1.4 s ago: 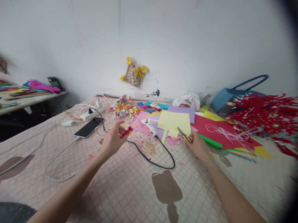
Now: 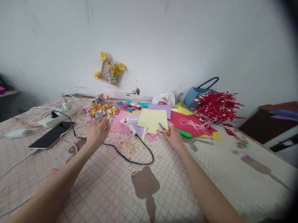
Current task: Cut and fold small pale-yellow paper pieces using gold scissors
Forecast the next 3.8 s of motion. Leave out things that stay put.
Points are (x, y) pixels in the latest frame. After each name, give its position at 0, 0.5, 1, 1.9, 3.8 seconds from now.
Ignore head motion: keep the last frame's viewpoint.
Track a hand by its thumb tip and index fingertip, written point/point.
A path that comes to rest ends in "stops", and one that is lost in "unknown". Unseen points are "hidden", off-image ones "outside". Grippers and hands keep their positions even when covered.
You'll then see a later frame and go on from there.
left hand: (110, 126)/(110, 123) (132, 144)/(134, 146) (136, 149)/(137, 151) (137, 152)/(139, 154) (139, 156)/(140, 160)
right hand: (167, 133)/(168, 131) (164, 132)/(165, 131) (159, 137)/(157, 139) (162, 133)/(162, 135) (169, 118)/(169, 116)

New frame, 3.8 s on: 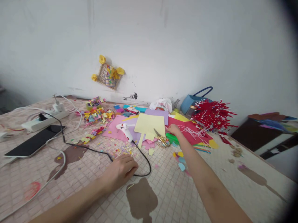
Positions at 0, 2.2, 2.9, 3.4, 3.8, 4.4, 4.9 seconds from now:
large pale-yellow paper sheet: (150, 125) hidden (169, 126) (172, 125) (174, 124) (179, 126) (166, 112)

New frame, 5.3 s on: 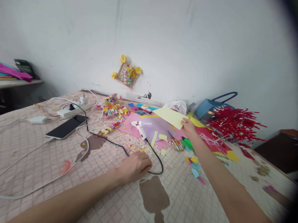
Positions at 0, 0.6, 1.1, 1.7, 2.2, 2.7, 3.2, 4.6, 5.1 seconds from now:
gold scissors: (175, 142) (175, 142) (175, 142) (175, 142) (175, 142) (175, 142) (175, 142) (188, 138) (168, 144)
large pale-yellow paper sheet: (171, 116) (165, 124) stops
pale-yellow paper strip: (154, 139) (154, 139) (153, 137) (159, 159) (161, 152) (162, 150) (163, 156) (161, 149) (161, 158)
left hand: (151, 166)/(150, 170) (150, 166)/(150, 169) (149, 164)/(150, 167) (152, 156)/(149, 155) (150, 154)/(151, 153) (152, 160)/(152, 161) (152, 165)/(153, 163) (152, 157)/(151, 155) (151, 165)/(159, 158)
right hand: (182, 118)/(182, 116) (157, 140)/(152, 139) (161, 136)/(160, 137) (163, 152)/(160, 149) (156, 151)/(154, 153) (157, 151)/(156, 154) (164, 145)/(164, 149) (186, 139)/(189, 140) (160, 149)/(162, 155)

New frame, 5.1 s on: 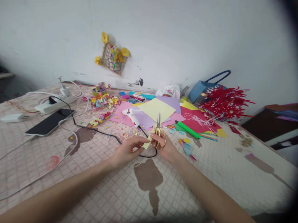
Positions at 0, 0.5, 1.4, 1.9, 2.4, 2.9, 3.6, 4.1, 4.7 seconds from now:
gold scissors: (158, 129) (154, 132) (152, 134) (153, 133) (149, 140) (149, 142) (151, 135) (148, 138) (158, 132)
pale-yellow paper strip: (148, 142) (148, 136) (146, 135) (145, 133) (139, 124) (136, 124) (141, 141) (139, 132) (146, 143)
left hand: (143, 150)/(150, 142) (146, 147)/(144, 147) (145, 144)/(142, 141) (145, 143)/(141, 147) (135, 131)/(133, 135) (133, 129)/(131, 133) (143, 142)/(140, 142) (140, 136)/(138, 141) (147, 147)/(145, 148)
right hand: (151, 134)/(153, 139) (146, 139)/(148, 143) (144, 141)/(146, 144) (148, 137)/(148, 144) (149, 142)/(150, 153) (148, 146)/(149, 156) (146, 142)/(146, 145) (148, 145)/(151, 146) (148, 138)/(150, 142)

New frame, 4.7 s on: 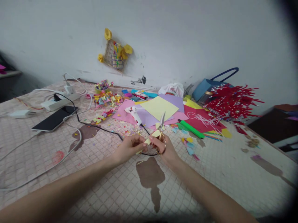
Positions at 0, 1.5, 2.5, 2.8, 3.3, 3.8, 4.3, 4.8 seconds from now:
pale-yellow paper strip: (148, 141) (150, 140) (148, 140) (149, 140) (149, 139) (148, 134) stops
left hand: (149, 145)/(147, 146) (147, 148)/(144, 139) (148, 147)/(144, 144) (147, 147)/(144, 145) (146, 146)/(144, 142) (147, 143)/(145, 140) (146, 142)/(144, 146) (147, 142)/(145, 146)

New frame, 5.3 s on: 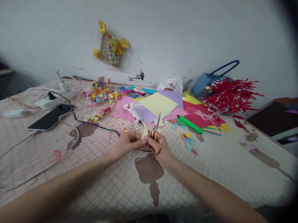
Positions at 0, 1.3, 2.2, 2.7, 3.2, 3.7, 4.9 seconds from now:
gold scissors: (156, 129) (156, 129) (153, 137) (154, 131) stops
pale-yellow paper strip: (145, 131) (146, 133) (144, 137) (142, 136) (142, 137) (142, 137) (142, 140)
left hand: (148, 142)/(144, 145) (145, 141)/(142, 141) (144, 139)/(142, 138) (140, 132)/(141, 133) (143, 137)/(141, 140) stops

